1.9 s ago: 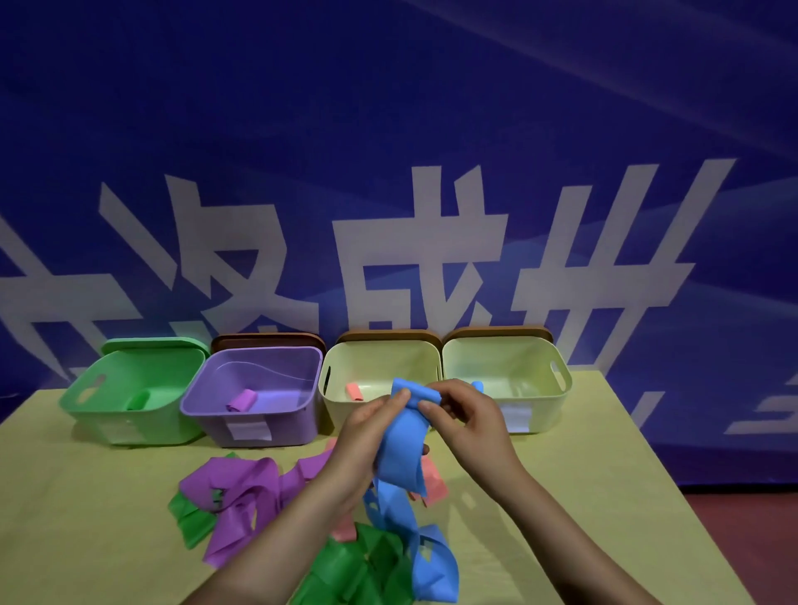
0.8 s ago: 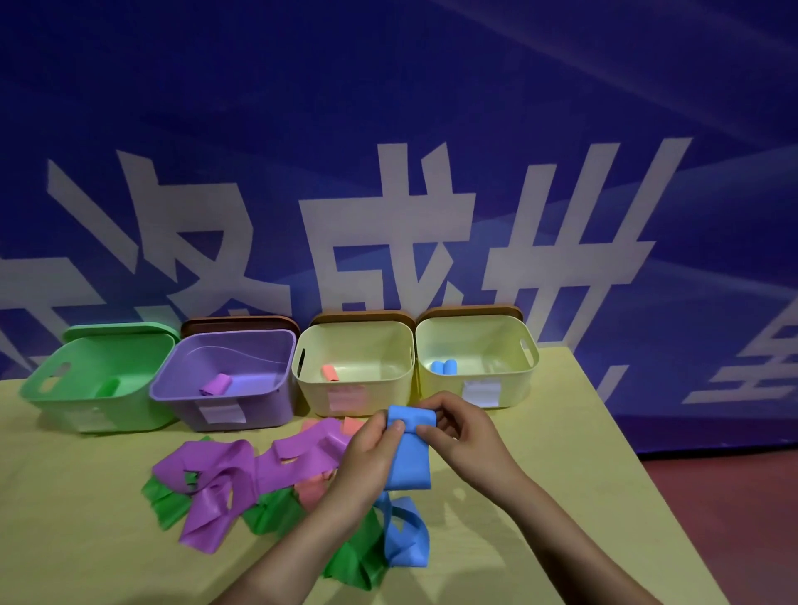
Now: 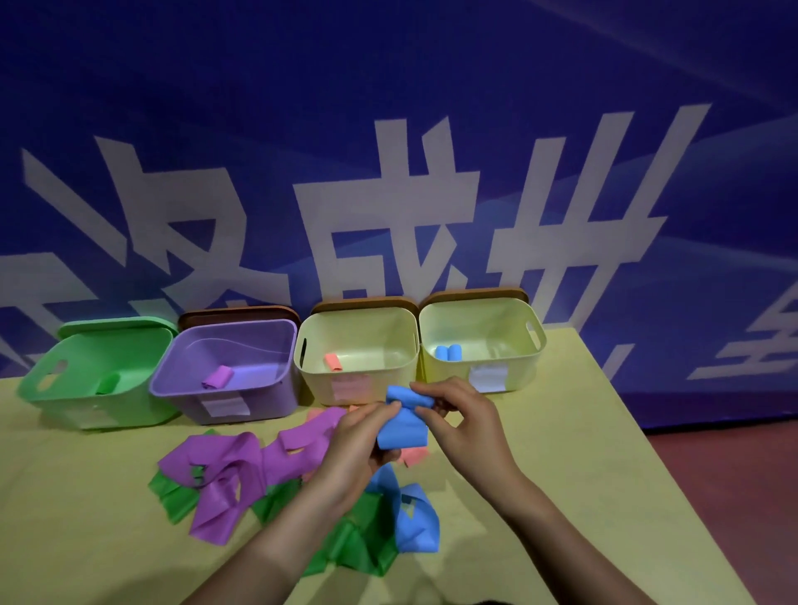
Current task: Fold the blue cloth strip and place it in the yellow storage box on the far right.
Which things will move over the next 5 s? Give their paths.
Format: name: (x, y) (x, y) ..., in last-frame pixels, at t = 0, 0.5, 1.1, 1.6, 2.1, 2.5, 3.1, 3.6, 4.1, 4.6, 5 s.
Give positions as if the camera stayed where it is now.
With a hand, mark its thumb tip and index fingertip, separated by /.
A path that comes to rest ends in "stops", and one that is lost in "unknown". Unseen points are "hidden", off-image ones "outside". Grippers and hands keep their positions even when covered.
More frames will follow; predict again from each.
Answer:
blue cloth strip: (404, 418) (391, 439) (394, 401) (395, 378) (398, 365) (413, 370) (428, 358) (445, 365) (469, 367) (514, 328) (493, 334)
left hand: (397, 403)/(408, 411) (382, 434)/(391, 433) (392, 384)/(392, 393) (384, 379)/(391, 386) (386, 350)/(401, 359) (401, 369)/(411, 361) (422, 358)/(427, 345) (438, 364)/(445, 353) (458, 366)/(465, 358) (473, 340)/(464, 348) (456, 359)/(445, 359)
right hand: (420, 409)/(410, 385) (411, 414)/(397, 400) (396, 388)/(403, 405) (395, 380)/(388, 362) (411, 367)/(392, 343) (427, 365)/(414, 358) (432, 365)/(434, 356) (454, 364)/(449, 352) (468, 362)/(465, 364) (516, 328)/(513, 331) (496, 331)/(501, 338)

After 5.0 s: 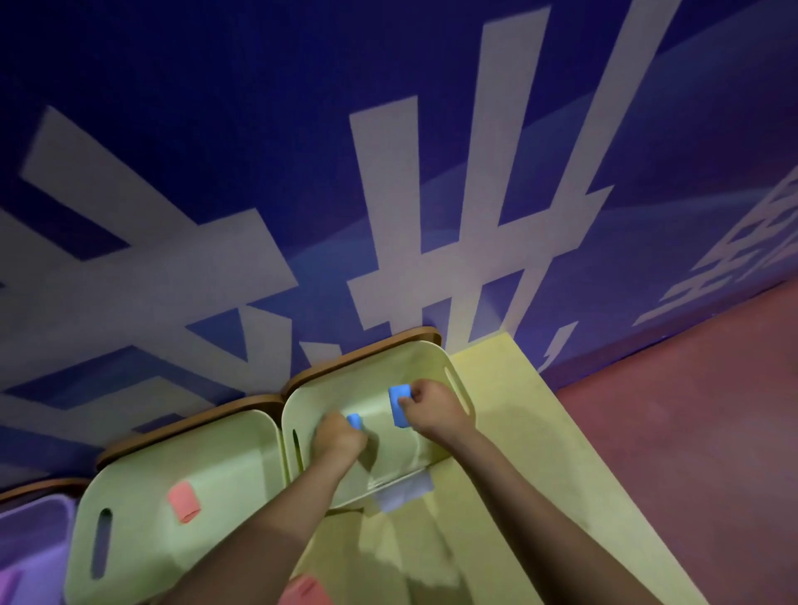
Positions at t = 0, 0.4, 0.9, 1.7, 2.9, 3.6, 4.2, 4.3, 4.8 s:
blue cloth strip: (400, 405) (372, 432) (359, 430) (350, 431) (358, 423) stops
left hand: (363, 434)/(349, 433) (345, 436)/(335, 440) (330, 427)/(333, 425) (333, 433)/(330, 432) (336, 437)/(334, 439) (331, 440)/(332, 443) (344, 419)/(338, 428) (331, 412)/(332, 435) (260, 423)/(284, 440)
right hand: (405, 396)/(412, 411) (373, 424)/(378, 429) (356, 420)/(367, 435) (351, 430)/(359, 432) (361, 428)/(368, 430) (352, 427)/(363, 431) (359, 419)/(371, 425) (369, 419)/(377, 427) (360, 398)/(353, 421)

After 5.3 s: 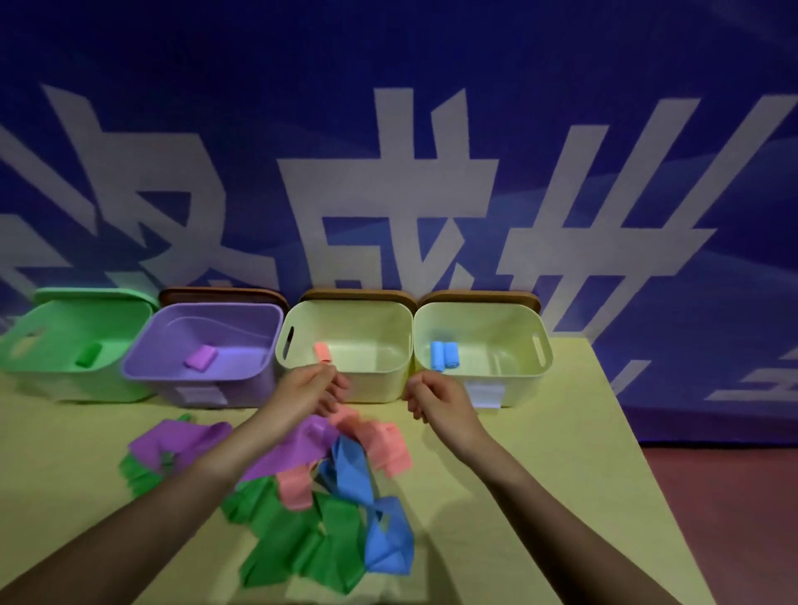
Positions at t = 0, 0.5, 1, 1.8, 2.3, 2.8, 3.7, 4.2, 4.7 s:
blue cloth strip: (370, 503) (370, 503) (355, 493) (356, 446) (289, 444) (223, 429) (119, 400) (137, 371) (154, 352)
left hand: (329, 366)/(343, 387) (286, 475)/(293, 487) (316, 463)/(321, 471) (312, 404)/(330, 408) (266, 400)/(281, 396) (201, 378)/(208, 382) (64, 316)/(79, 321) (56, 269)/(75, 264) (44, 284)/(61, 276)
right hand: (414, 386)/(407, 402) (372, 465)/(373, 487) (344, 471)/(352, 487) (395, 414)/(397, 410) (313, 392)/(296, 396) (242, 382)/(229, 387) (48, 409)/(104, 405) (122, 467)/(126, 474) (219, 428)/(231, 413)

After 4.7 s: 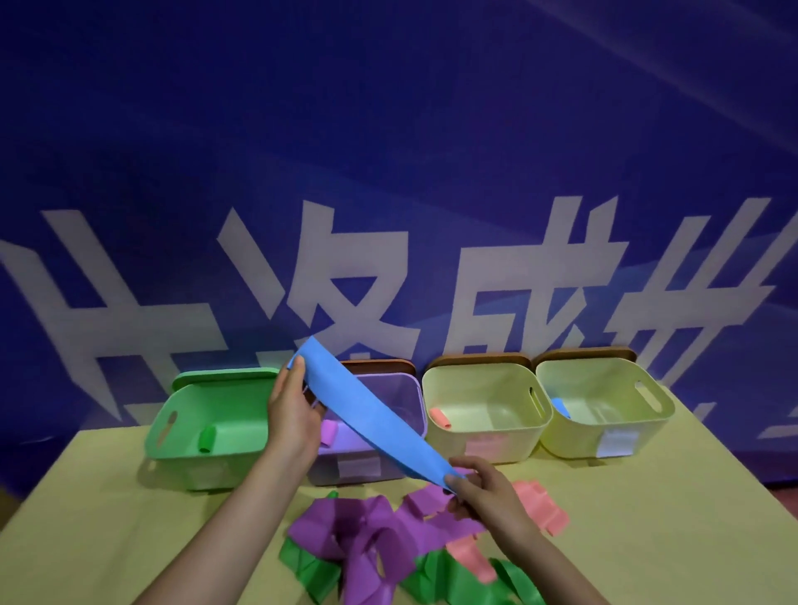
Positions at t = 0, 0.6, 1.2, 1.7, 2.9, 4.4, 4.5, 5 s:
blue cloth strip: (372, 415) (376, 436) (389, 417) (398, 413) (404, 422) (344, 425) (339, 423) (394, 472)
left hand: (303, 358)/(310, 350) (302, 380)/(311, 374) (298, 386)/(307, 379) (301, 387)/(310, 382) (377, 358)/(392, 361) (293, 346)/(314, 344) (319, 362)/(343, 363) (387, 406)/(400, 401)
right hand: (447, 483)/(447, 469) (449, 497)/(450, 493) (485, 440)/(475, 439) (510, 436)/(499, 430) (387, 426)/(389, 414) (448, 476)/(431, 450) (444, 439)/(434, 425) (398, 406)/(405, 415)

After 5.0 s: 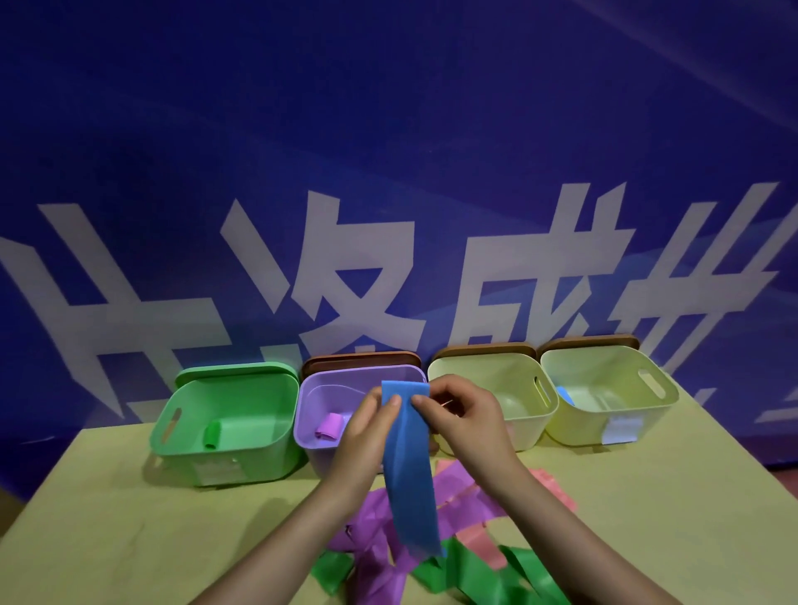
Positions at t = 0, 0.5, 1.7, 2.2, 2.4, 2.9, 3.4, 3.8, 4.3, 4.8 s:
blue cloth strip: (410, 464) (414, 459) (435, 473) (440, 480) (439, 478) (437, 476) (432, 442) (433, 470) (426, 460) (431, 479)
left hand: (401, 398)/(414, 393) (399, 405)/(429, 414) (427, 409)/(451, 415) (443, 408)/(449, 419) (430, 411)/(446, 417) (424, 405)/(442, 416) (430, 407)/(441, 417) (425, 413)/(440, 414) (424, 412)/(422, 429) (421, 406)/(438, 419)
right hand: (413, 398)/(420, 407) (436, 400)/(419, 395) (437, 418)/(449, 431) (451, 409)/(449, 414) (449, 420)/(441, 409) (456, 416)/(437, 407) (447, 409)/(451, 421) (444, 410)/(445, 418) (437, 412)/(438, 420) (446, 422)/(439, 411)

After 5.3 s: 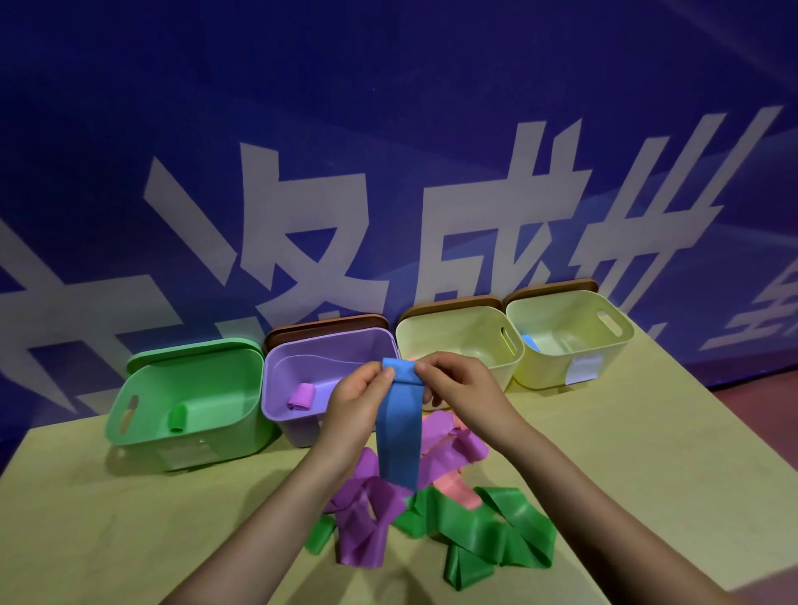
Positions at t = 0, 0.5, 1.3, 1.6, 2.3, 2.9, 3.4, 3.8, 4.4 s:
left hand: (390, 367)/(408, 369) (396, 372)/(403, 377) (392, 368)/(395, 372) (382, 370)/(403, 377) (390, 376)/(404, 377) (397, 388)/(414, 393) (394, 382)/(412, 387) (391, 376)/(406, 367) (387, 370)/(397, 372)
right hand: (416, 364)/(407, 378) (410, 367)/(417, 380) (404, 373)/(399, 376) (409, 375)/(400, 365) (409, 378)/(407, 377) (426, 385)/(419, 378) (418, 391)/(402, 381) (411, 374)/(409, 347) (405, 381)/(398, 376)

